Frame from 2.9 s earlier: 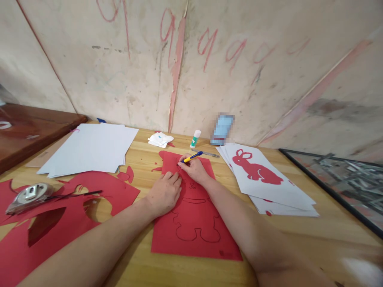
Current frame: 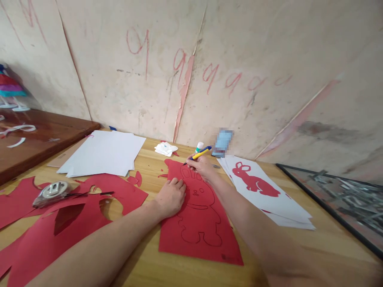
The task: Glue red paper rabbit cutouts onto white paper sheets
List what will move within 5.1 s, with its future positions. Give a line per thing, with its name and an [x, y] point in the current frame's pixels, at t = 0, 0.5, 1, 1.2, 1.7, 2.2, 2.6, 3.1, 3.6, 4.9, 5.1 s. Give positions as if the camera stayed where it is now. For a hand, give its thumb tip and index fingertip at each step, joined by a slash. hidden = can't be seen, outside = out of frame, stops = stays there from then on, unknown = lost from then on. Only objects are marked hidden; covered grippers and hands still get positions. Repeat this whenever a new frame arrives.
yellow and blue pen: [198, 155] [195, 161] stops
left hand: [184, 193]/[184, 192] [184, 193]/[184, 191] [183, 192]/[185, 184] [182, 190]/[184, 186] [178, 182]/[181, 182] stops
right hand: [185, 160]/[188, 160] [184, 165]/[185, 167] stops

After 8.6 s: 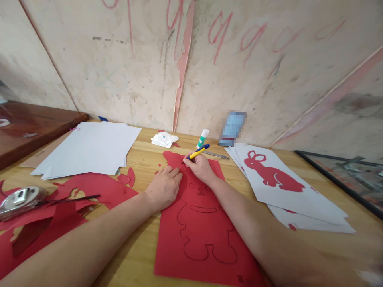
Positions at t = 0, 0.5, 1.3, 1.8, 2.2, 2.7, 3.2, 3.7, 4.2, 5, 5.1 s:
yellow and blue pen: [196, 154] [204, 150] [200, 153] [198, 153] [198, 154] [197, 153] [197, 153] [197, 153] [197, 153] [201, 152] [201, 152]

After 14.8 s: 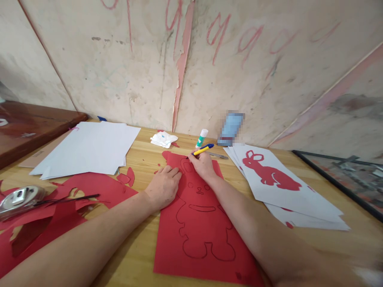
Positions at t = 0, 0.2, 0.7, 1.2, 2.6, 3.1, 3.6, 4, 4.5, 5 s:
right hand: [189, 154]/[190, 158] [190, 154]/[191, 158] [190, 154]/[191, 157] [196, 153]/[197, 153] [191, 155]/[192, 157] stops

